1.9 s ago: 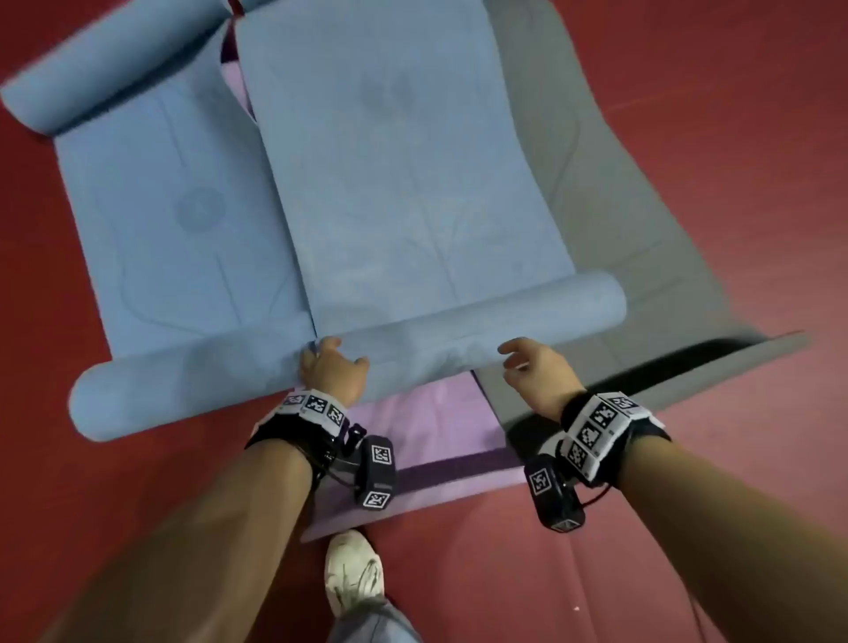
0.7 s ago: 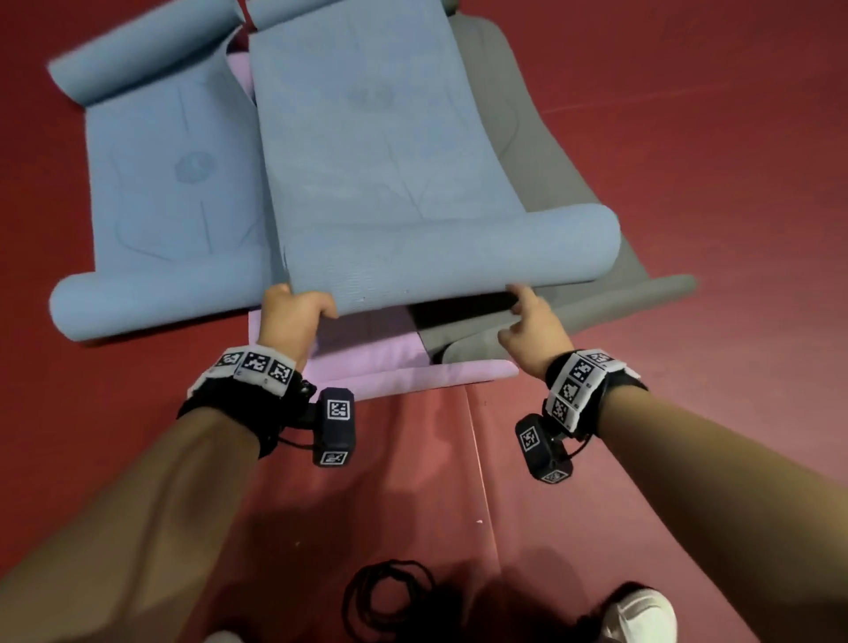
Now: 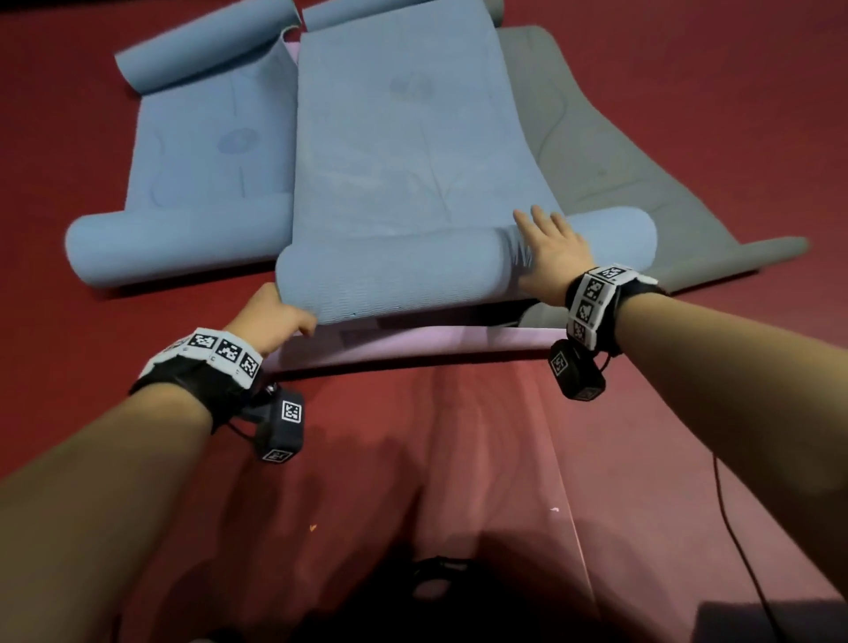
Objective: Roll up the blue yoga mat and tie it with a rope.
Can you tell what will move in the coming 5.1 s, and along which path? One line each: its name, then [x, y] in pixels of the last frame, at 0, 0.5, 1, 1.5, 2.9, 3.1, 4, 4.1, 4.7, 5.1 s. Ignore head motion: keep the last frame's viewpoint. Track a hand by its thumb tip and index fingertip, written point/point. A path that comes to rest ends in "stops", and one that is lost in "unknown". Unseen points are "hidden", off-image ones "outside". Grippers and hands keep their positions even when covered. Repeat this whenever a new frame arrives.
light blue yoga mat: [421, 166] [418, 185] [421, 195] [423, 152] [408, 188] [413, 203] [440, 294] [437, 300] [443, 317] [441, 316]
left hand: [315, 335]/[312, 321] [291, 359]/[311, 351] [314, 366]/[303, 360] [275, 332]/[242, 318] [382, 357]/[373, 341] [383, 379]/[379, 366] [416, 446]/[401, 431] [412, 444]/[402, 430] [397, 457]/[406, 435] [396, 457]/[397, 432]
right hand: [522, 278]/[519, 212] [503, 287]/[480, 237] [507, 321]/[513, 303] [518, 296]/[528, 280] [497, 366]/[482, 317] [500, 371]/[474, 339] [507, 443]/[505, 421] [502, 439]/[502, 419] [509, 450]/[506, 423] [531, 439]/[508, 419]

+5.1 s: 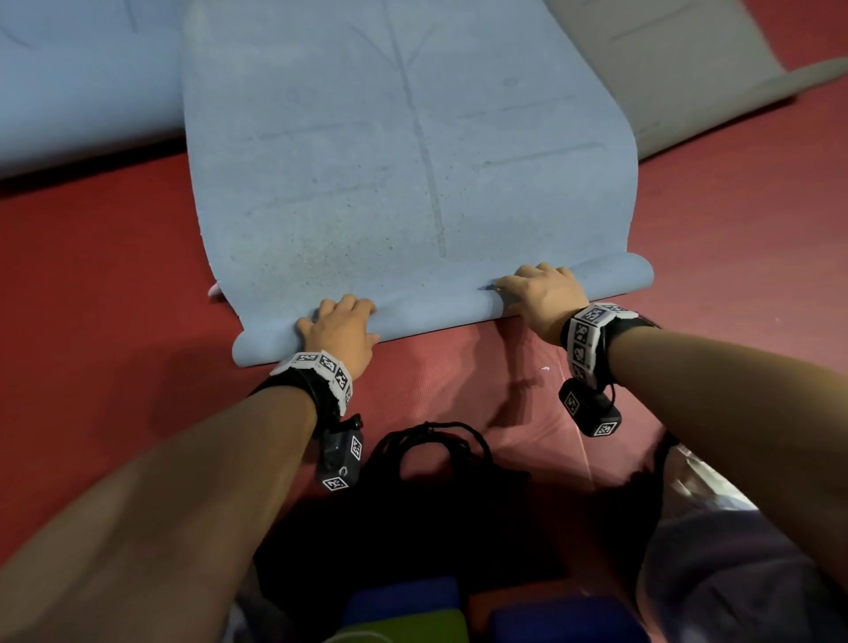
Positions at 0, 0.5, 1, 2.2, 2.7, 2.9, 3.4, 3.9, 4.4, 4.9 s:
light blue yoga mat: [413, 159] [415, 159] [416, 164] [417, 183] [416, 180] [417, 179] [416, 172] [416, 174] [412, 168] [413, 157]
left hand: [374, 331]/[373, 305] [359, 343]/[371, 327] [364, 371]/[374, 349] [365, 353]/[367, 348] [357, 349]/[361, 350] [368, 364]/[363, 351] [371, 350]/[365, 338] [375, 349]/[369, 337] [368, 333]/[368, 323] [357, 317]/[366, 307]
right hand: [522, 300]/[497, 281] [513, 318]/[502, 309] [528, 329]/[514, 319] [520, 321]/[516, 314] [510, 337]/[516, 323] [536, 349]/[530, 331] [524, 312]/[516, 304] [521, 298]/[512, 291] [533, 310]/[516, 300] [525, 281]/[508, 267]

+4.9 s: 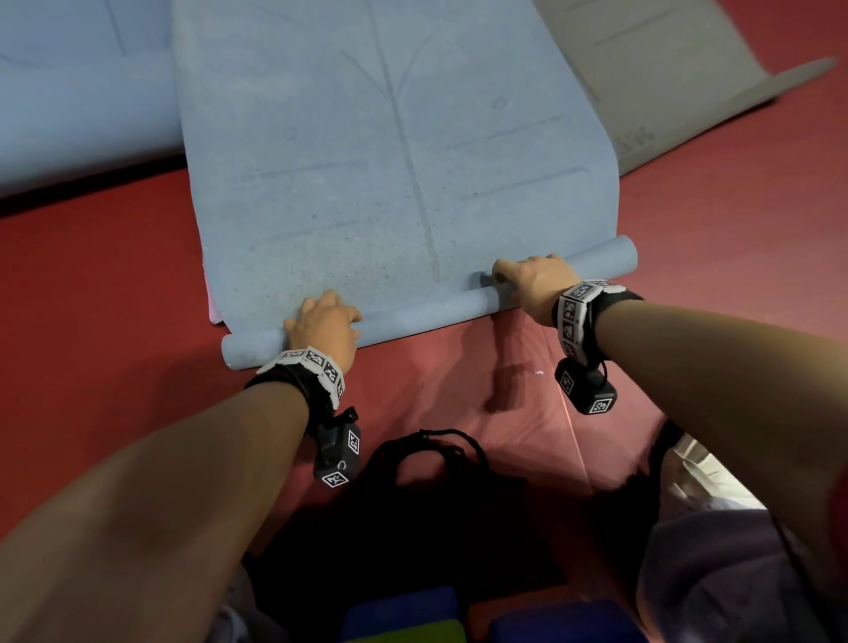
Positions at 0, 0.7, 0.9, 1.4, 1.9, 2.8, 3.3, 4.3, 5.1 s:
light blue yoga mat: [400, 166] [396, 164] [398, 164] [398, 154] [399, 144] [391, 129] [394, 122] [387, 100] [384, 111]
left hand: [349, 327]/[357, 317] [356, 321]/[358, 307] [355, 320]/[356, 307] [349, 315]/[353, 308] [349, 313]/[351, 303] [337, 287]/[344, 277] [348, 307]/[349, 267] [347, 283]/[339, 251] [332, 258]/[346, 234]
right hand: [517, 286]/[499, 272] [516, 308]/[510, 288] [518, 286]/[504, 277] [503, 270]/[498, 256] [504, 270]/[495, 258] [498, 265]/[491, 242] [500, 255]/[491, 233] [501, 231]/[490, 210] [471, 256]/[466, 221]

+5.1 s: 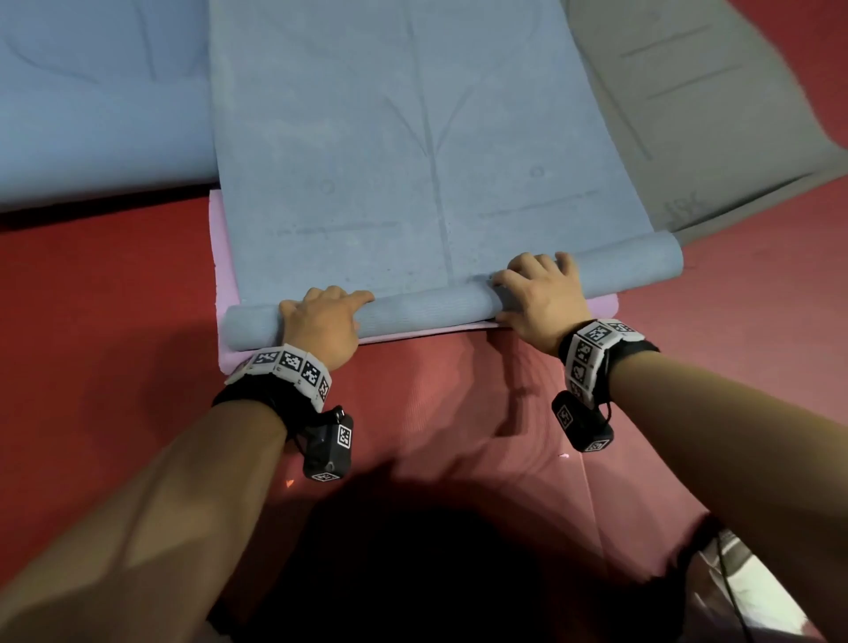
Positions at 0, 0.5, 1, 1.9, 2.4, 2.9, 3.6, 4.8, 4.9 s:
light blue yoga mat: [424, 166] [423, 147] [423, 142] [424, 105] [413, 35] [431, 108] [435, 181] [436, 193] [435, 191]
left hand: [354, 315]/[370, 289] [371, 309]/[368, 275] [360, 297]/[365, 262] [356, 287]/[353, 237] [335, 321]/[334, 255] [361, 416]/[369, 358] [368, 427]/[370, 380] [365, 394]/[381, 358] [380, 401]/[383, 360]
right hand: [502, 325]/[501, 287] [492, 274]/[492, 253] [490, 255]/[489, 247] [498, 266]/[496, 223] [525, 291]/[520, 232] [537, 375]/[528, 319] [521, 406]/[512, 350] [512, 370]/[505, 335] [513, 364]/[505, 332]

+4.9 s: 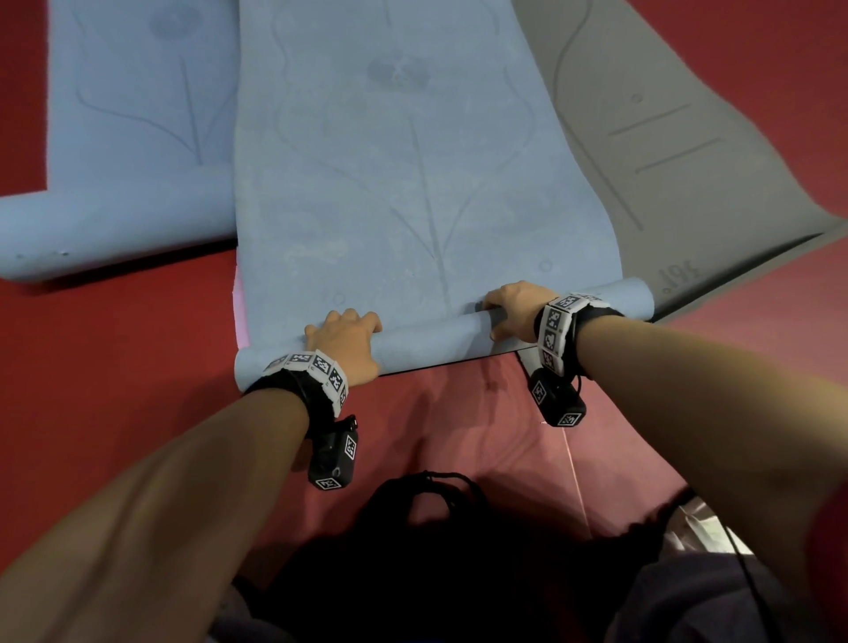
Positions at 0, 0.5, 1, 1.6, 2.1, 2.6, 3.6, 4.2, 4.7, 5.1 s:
light blue yoga mat: [419, 186] [419, 183] [419, 180] [417, 167] [414, 167] [413, 164] [410, 145] [353, 83] [397, 152] [404, 180]
left hand: [375, 368]/[378, 334] [378, 358]/[376, 322] [373, 328]/[378, 301] [382, 332]/[380, 293] [375, 314]/[382, 289] [373, 299]/[383, 279] [366, 301]/[378, 259] [267, 257]/[284, 204] [360, 371]/[380, 311] [369, 396]/[389, 344]
right hand: [493, 335]/[486, 310] [488, 334]/[492, 302] [493, 322]/[487, 282] [489, 301]/[487, 278] [494, 315]/[485, 276] [487, 286]/[480, 258] [497, 293]/[478, 245] [425, 253]/[423, 211] [516, 333]/[497, 299] [516, 369]/[503, 320]

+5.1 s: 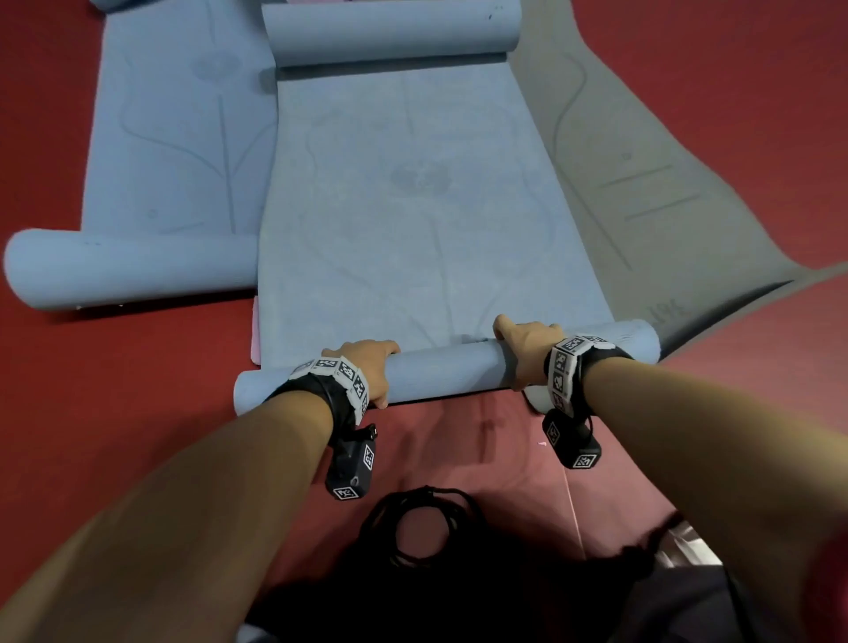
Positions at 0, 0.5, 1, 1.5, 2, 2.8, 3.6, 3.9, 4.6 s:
light blue yoga mat: [424, 212] [430, 220] [429, 220] [429, 216] [426, 213] [426, 202] [424, 197] [423, 195] [423, 187]
left hand: [380, 407]/[399, 359] [378, 406]/[397, 360] [379, 389]/[392, 351] [391, 391]/[395, 343] [388, 365]/[394, 331] [387, 330]/[391, 306] [387, 305]/[389, 287] [386, 300]/[391, 284] [392, 319]/[391, 276]
right hand: [518, 388]/[506, 342] [508, 382]/[497, 343] [517, 364]/[496, 330] [514, 345]/[500, 324] [506, 337]/[500, 319] [501, 321]/[494, 294] [488, 322]/[485, 279] [489, 312]/[481, 276] [485, 283]/[483, 260]

